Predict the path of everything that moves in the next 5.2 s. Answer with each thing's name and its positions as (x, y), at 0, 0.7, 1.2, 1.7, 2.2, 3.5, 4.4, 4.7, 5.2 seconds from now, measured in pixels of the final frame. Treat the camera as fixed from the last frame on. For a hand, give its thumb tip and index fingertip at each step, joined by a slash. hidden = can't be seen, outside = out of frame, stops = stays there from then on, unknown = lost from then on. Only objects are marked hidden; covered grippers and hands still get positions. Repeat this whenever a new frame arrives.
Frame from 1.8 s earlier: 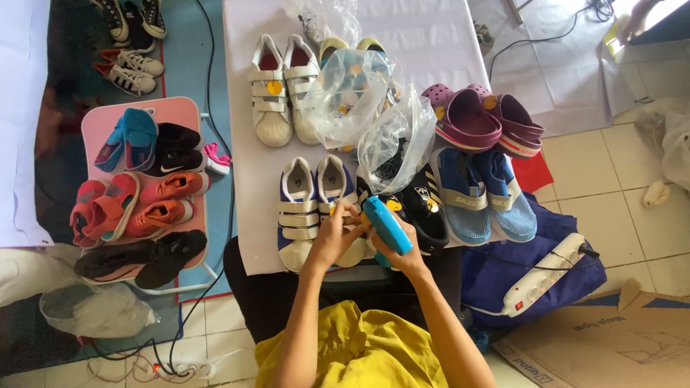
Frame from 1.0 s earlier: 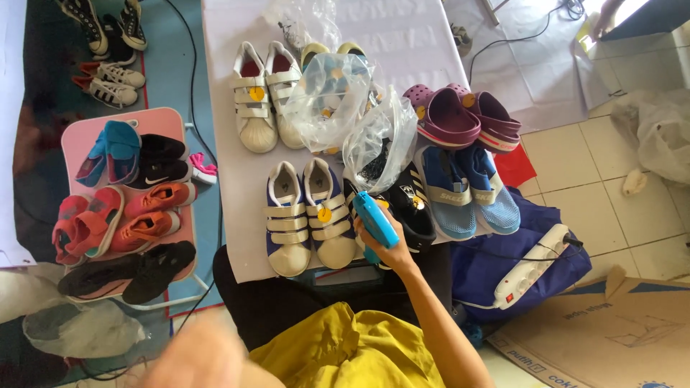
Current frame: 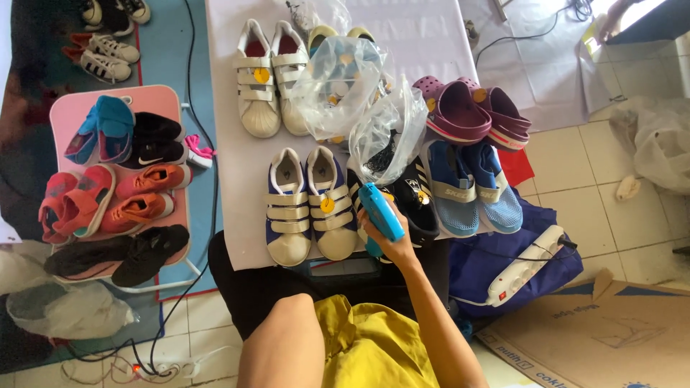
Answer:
blue tagging gun: (381, 212) (377, 211) (373, 209) (373, 210) (381, 213) (380, 210) (342, 228) (341, 230) (354, 224)
round yellow tag: hidden hidden (353, 207) (350, 211) (348, 177) hidden (317, 189) (315, 184) (310, 184)
left hand: (264, 371)/(273, 366) (303, 212)/(315, 211) (355, 215)/(350, 210) (349, 211)/(350, 208) (340, 178)/(342, 180) (311, 190)/(312, 189) (312, 187)/(312, 185) (309, 185)/(310, 182) (304, 183)/(306, 183)
right hand: (363, 222)/(369, 191) (358, 222)/(365, 193) (356, 220)/(364, 187) (357, 221)/(365, 189) (361, 220)/(369, 188) (362, 219)/(370, 188) (336, 241)/(334, 201) (333, 245)/(332, 201) (341, 238)/(342, 196)

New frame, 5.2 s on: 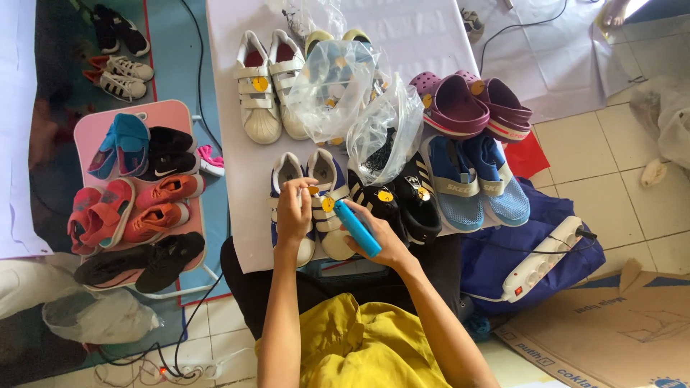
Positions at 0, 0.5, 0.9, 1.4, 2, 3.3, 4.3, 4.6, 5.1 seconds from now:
blue tagging gun: (357, 227) (374, 222) (378, 216) (384, 214) (382, 214) (374, 209) stops
round yellow tag: (313, 190) (335, 207) (354, 223) (359, 221) (346, 183) stops
left hand: (306, 189)/(308, 189) (323, 200)/(321, 203) (348, 222)/(346, 226) (358, 227)/(354, 219) (343, 187)/(340, 185) stops
right hand: (345, 241)/(344, 200) (355, 232)/(359, 194) (358, 224)/(367, 188) (365, 218)/(370, 188) (361, 224)/(367, 190) (358, 221)/(356, 213) (356, 221)/(354, 203) stops

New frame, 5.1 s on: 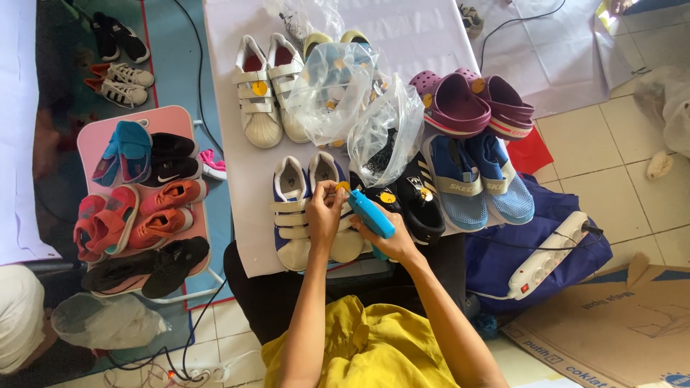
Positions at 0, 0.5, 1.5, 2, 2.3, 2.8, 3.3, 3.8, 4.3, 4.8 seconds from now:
right hand: (356, 226)/(354, 204) (355, 226)/(355, 202) (357, 225)/(357, 218) (358, 223)/(359, 223) stops

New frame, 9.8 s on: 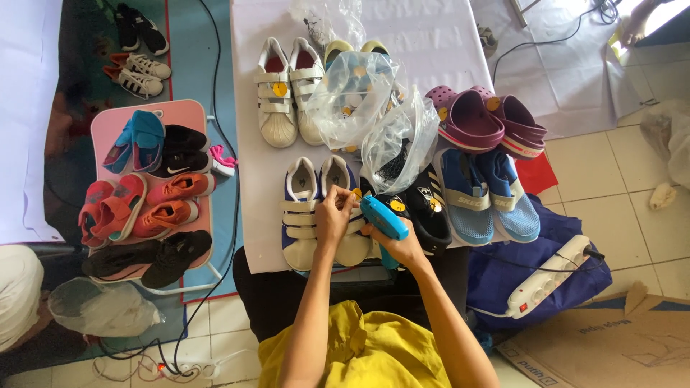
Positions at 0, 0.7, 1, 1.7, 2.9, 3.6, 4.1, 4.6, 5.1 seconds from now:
right hand: (367, 228)/(365, 231) (369, 229)/(367, 230) (369, 228)/(366, 230) (367, 230)/(368, 232) (373, 230)/(376, 239) (372, 231)/(373, 242) (367, 228)/(373, 233) stops

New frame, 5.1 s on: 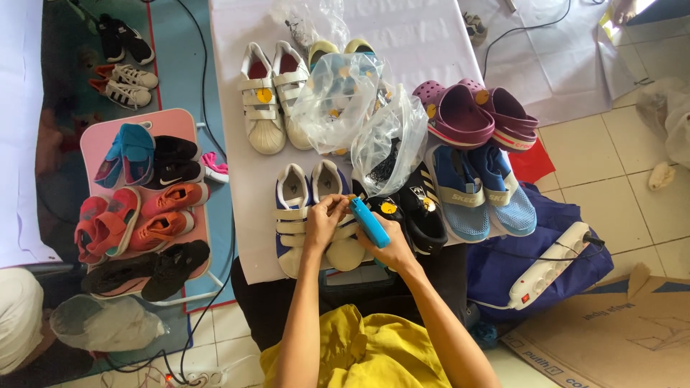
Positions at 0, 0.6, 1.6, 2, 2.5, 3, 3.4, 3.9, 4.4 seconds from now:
blue tagging gun: (369, 222) (371, 223) (372, 220) (372, 220) (387, 220) (381, 222) (378, 220) (369, 215) (354, 209)
round yellow tag: hidden hidden (350, 198) (350, 198) (348, 193) (348, 193) (328, 189) (289, 210) (294, 213)
left hand: (347, 198)/(349, 199) (349, 198)/(350, 200) (349, 198)/(350, 197) (349, 196)/(349, 198) (342, 192)/(344, 197) (341, 193)/(344, 196) (321, 189)/(327, 189) (282, 209)/(291, 208) (287, 211)/(296, 212)
right hand: (357, 230)/(365, 233) (358, 229)/(364, 235) (358, 228)/(363, 234) (361, 231)/(361, 235) (368, 229)/(370, 237) (367, 231)/(368, 236) (363, 228)/(367, 233) (355, 237)/(360, 206) (346, 236)/(361, 194)

